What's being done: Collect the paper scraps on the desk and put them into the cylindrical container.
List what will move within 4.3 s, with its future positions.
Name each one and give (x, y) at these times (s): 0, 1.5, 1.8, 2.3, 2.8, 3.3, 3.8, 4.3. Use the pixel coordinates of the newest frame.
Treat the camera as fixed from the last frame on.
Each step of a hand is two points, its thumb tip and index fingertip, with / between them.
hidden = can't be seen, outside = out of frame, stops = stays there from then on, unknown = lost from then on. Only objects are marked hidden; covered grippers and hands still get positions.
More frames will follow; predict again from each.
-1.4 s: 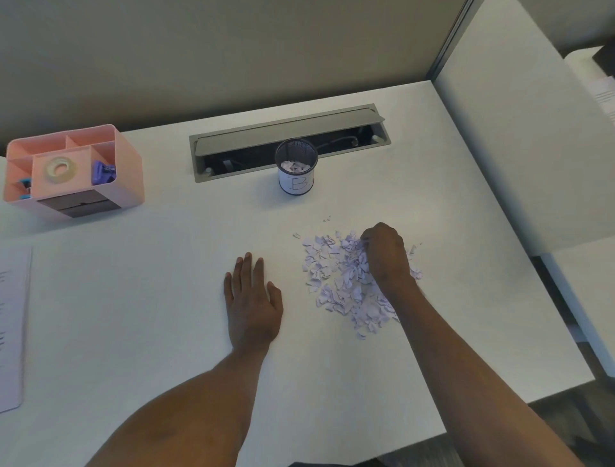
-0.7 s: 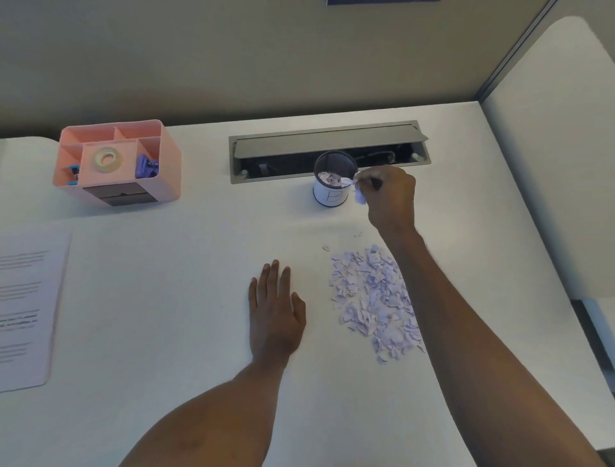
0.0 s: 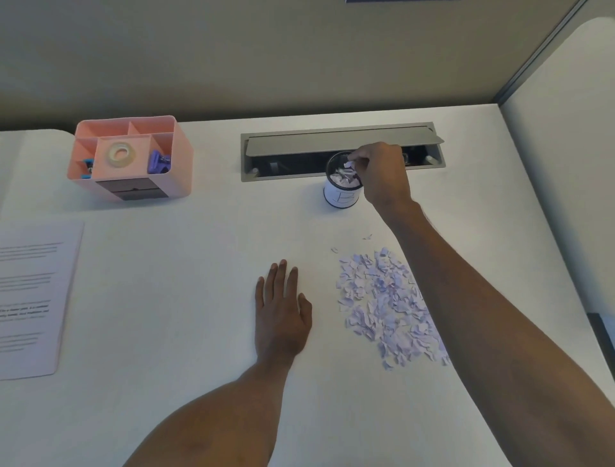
white paper scraps: (350, 168) (374, 303) (361, 284) (367, 275) (353, 173) (348, 173) (392, 313) (385, 285)
right hand: (362, 159)/(357, 154) (343, 302)/(346, 268) (364, 293)/(357, 279) (375, 278)/(367, 281) (363, 166)/(352, 160) (359, 165)/(353, 160) (387, 283)/(412, 249) (389, 281)/(390, 272)

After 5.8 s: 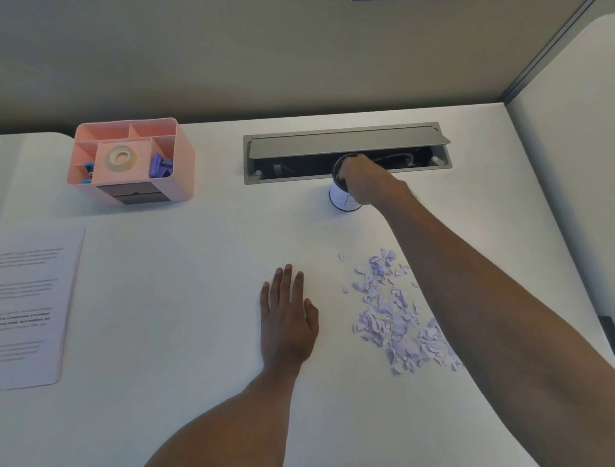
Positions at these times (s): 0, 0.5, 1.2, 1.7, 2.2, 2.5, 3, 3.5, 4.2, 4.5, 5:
white paper scraps: (396, 320) (396, 320) (414, 322) (410, 298) (373, 171) (349, 174) (388, 315) (388, 315) (392, 310) (389, 303) (384, 296)
right hand: (354, 189)/(353, 179) (388, 258)/(389, 245) (414, 330)/(426, 308) (414, 291)/(412, 288) (366, 171)/(368, 172) (352, 186)/(356, 169) (355, 188)/(354, 175) (466, 280)/(469, 263) (432, 313)/(449, 293) (397, 323)/(432, 312) (375, 306)/(413, 280)

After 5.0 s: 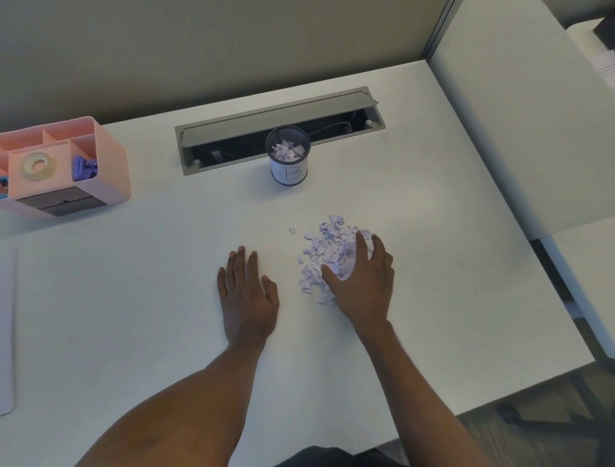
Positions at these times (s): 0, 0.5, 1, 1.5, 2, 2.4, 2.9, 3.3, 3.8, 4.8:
white paper scraps: (335, 258) (341, 260) (347, 235) (283, 144) (327, 258) (327, 258) (333, 255) (330, 256) (325, 241) (312, 258)
right hand: (329, 268)/(361, 238) (351, 274)/(349, 263) (348, 228)/(345, 222) (292, 147)/(295, 138) (282, 154)/(282, 138) (307, 176)/(315, 167) (323, 298)/(347, 260) (333, 273)/(330, 257) (333, 235)/(330, 232) (285, 154)/(282, 137)

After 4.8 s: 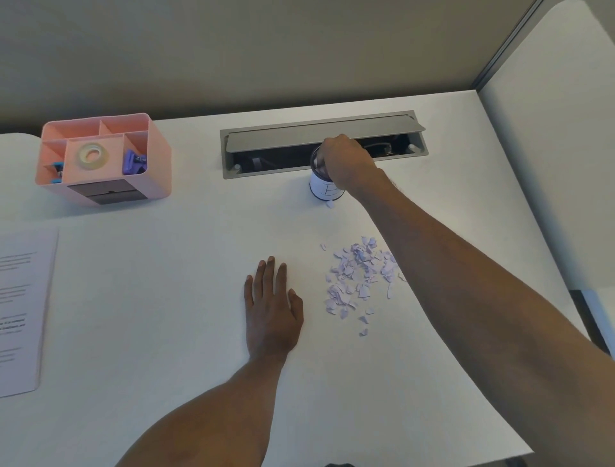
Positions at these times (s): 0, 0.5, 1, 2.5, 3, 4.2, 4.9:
white paper scraps: (357, 276) (357, 276) (357, 276) (345, 148) (355, 283) (355, 283) (358, 275)
right hand: (329, 172)/(328, 155) (341, 224)/(332, 209) (350, 234)/(343, 227) (343, 147)/(346, 141) (327, 169)/(322, 152) (396, 273)/(397, 262) (395, 266)/(407, 248)

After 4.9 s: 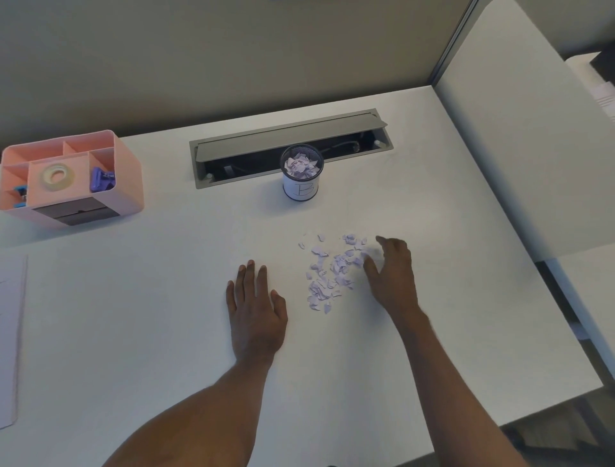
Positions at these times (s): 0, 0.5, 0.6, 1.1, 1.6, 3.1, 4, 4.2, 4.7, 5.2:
white paper scraps: (336, 272) (331, 272) (336, 272) (339, 239) (300, 163) (327, 278) (327, 265) (332, 236) (295, 169) (334, 278)
right hand: (370, 259)/(380, 241) (333, 282)/(348, 248) (338, 277)/(339, 259) (348, 226)/(343, 224) (304, 163)/(302, 151) (335, 244)/(319, 235) (334, 262)/(334, 267) (335, 231)/(334, 229) (302, 172)/(302, 166) (298, 177)/(296, 155)

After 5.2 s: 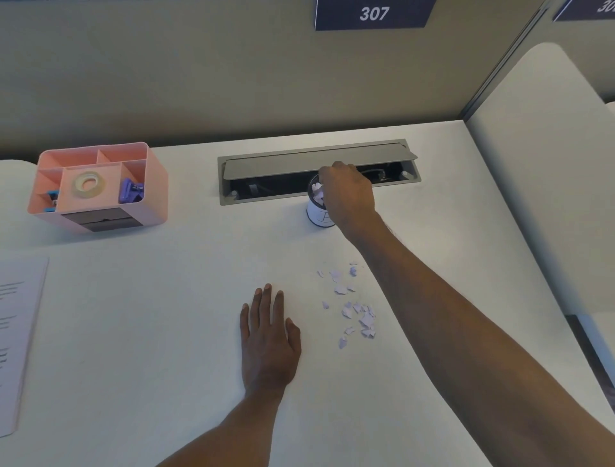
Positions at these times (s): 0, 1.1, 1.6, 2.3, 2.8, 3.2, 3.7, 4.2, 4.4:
white paper scraps: (353, 308) (357, 311) (345, 302) (343, 294) (340, 187) (324, 189) (329, 192) stops
right hand: (327, 202)/(327, 180) (348, 337)/(379, 313) (335, 320)/(348, 293) (351, 289)/(345, 292) (341, 190)/(341, 190) (329, 198)/(332, 182) (345, 247)/(335, 237) (354, 258)/(340, 251) (353, 264)/(340, 244)

